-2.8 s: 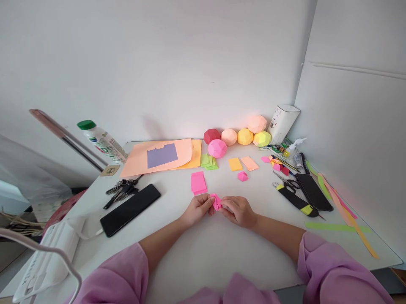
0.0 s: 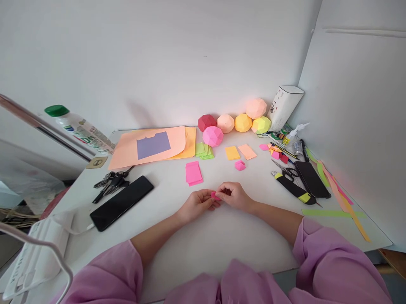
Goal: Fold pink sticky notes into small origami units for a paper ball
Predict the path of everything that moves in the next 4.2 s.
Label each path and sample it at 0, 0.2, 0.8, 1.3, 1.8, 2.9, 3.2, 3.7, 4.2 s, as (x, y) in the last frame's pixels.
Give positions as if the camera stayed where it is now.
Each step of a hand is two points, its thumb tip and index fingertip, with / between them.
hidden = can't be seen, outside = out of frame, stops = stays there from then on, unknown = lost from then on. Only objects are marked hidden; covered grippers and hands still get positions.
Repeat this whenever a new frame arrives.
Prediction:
left hand: (219, 198)/(221, 196) (218, 197)/(220, 198) (219, 200)/(219, 200) (221, 196)/(216, 201) (218, 195)/(216, 202) (218, 192)/(215, 200) (218, 192)/(217, 201) (219, 192)/(221, 202) (220, 196)/(220, 205)

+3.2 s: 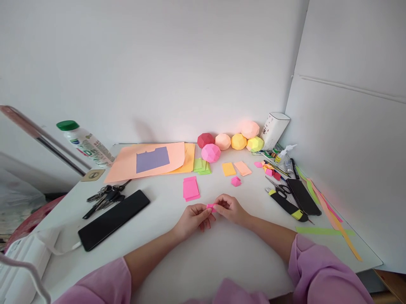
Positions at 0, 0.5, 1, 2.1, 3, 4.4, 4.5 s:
left hand: (214, 208)/(213, 217) (215, 207)/(217, 218) (216, 212)/(216, 222) (213, 207)/(210, 215) (209, 202)/(208, 209) (212, 209)/(213, 206) (213, 210)/(214, 206)

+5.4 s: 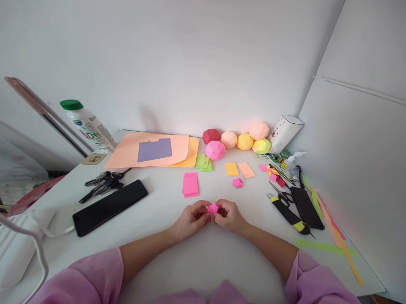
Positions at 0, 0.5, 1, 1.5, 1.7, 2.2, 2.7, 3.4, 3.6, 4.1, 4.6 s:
left hand: (211, 214)/(213, 209) (212, 213)/(214, 209) (212, 216)/(213, 202) (212, 207)/(207, 213) (211, 206)/(205, 212) (212, 207)/(208, 210) (210, 209)/(213, 206) (211, 212)/(212, 204) (212, 214)/(213, 206) stops

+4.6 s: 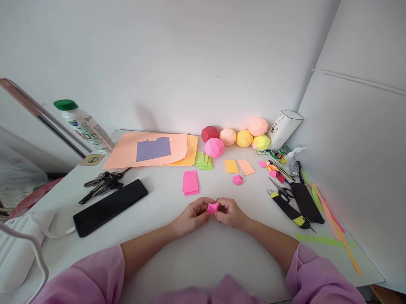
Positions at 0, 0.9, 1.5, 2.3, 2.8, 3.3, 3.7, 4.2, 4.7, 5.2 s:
folded pink origami unit: (213, 208) (210, 207) (211, 205) (230, 188) (238, 184) (237, 183) stops
left hand: (213, 213)/(215, 205) (208, 203)/(212, 200) (208, 201)/(210, 200) (210, 203)/(211, 200) (211, 209)/(214, 207) (212, 211)/(214, 207) (212, 212)/(214, 208) (195, 192)/(197, 186) stops
right hand: (218, 216)/(219, 215) (217, 210)/(212, 207) (218, 203)/(213, 204) (233, 188)/(232, 190) (242, 186)/(242, 187) (242, 186)/(241, 184) (239, 188)/(243, 185) (239, 185)/(240, 187) stops

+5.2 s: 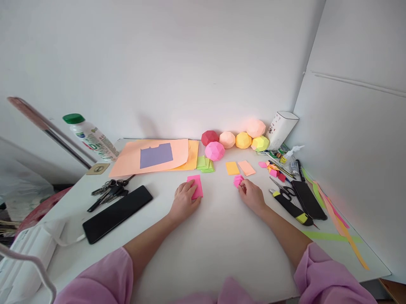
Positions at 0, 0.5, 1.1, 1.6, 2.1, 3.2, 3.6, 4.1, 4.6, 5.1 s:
pink sticky note: (195, 186) (196, 187) (200, 192) (218, 206) (216, 210) stops
left hand: (198, 196)/(199, 188) (195, 198)/(199, 188) (194, 190)/(199, 189) (210, 213)/(214, 199) (215, 208)/(219, 217) (219, 215)/(216, 215) (219, 213)/(217, 217) (219, 217)/(220, 217) (218, 214)/(219, 217) (219, 212)/(217, 218)
right hand: (240, 187)/(240, 188) (241, 187)/(240, 187) (240, 187)/(239, 188) (225, 212)/(218, 206) (222, 210)/(223, 214) (219, 210)/(220, 213) (218, 210)/(217, 212) (217, 216)/(213, 218) (218, 215)/(214, 219) (218, 211)/(217, 220)

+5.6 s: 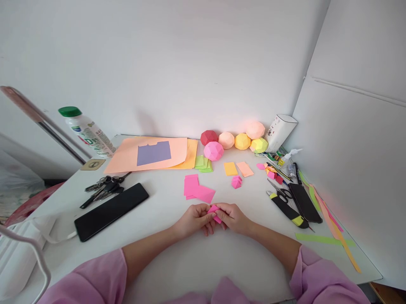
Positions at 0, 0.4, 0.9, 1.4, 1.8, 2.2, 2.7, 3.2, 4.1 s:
left hand: (217, 212)/(215, 218) (217, 212)/(214, 218) (218, 212)/(213, 219) (218, 212)/(213, 219) (217, 211)/(212, 218) (213, 206)/(209, 212) stops

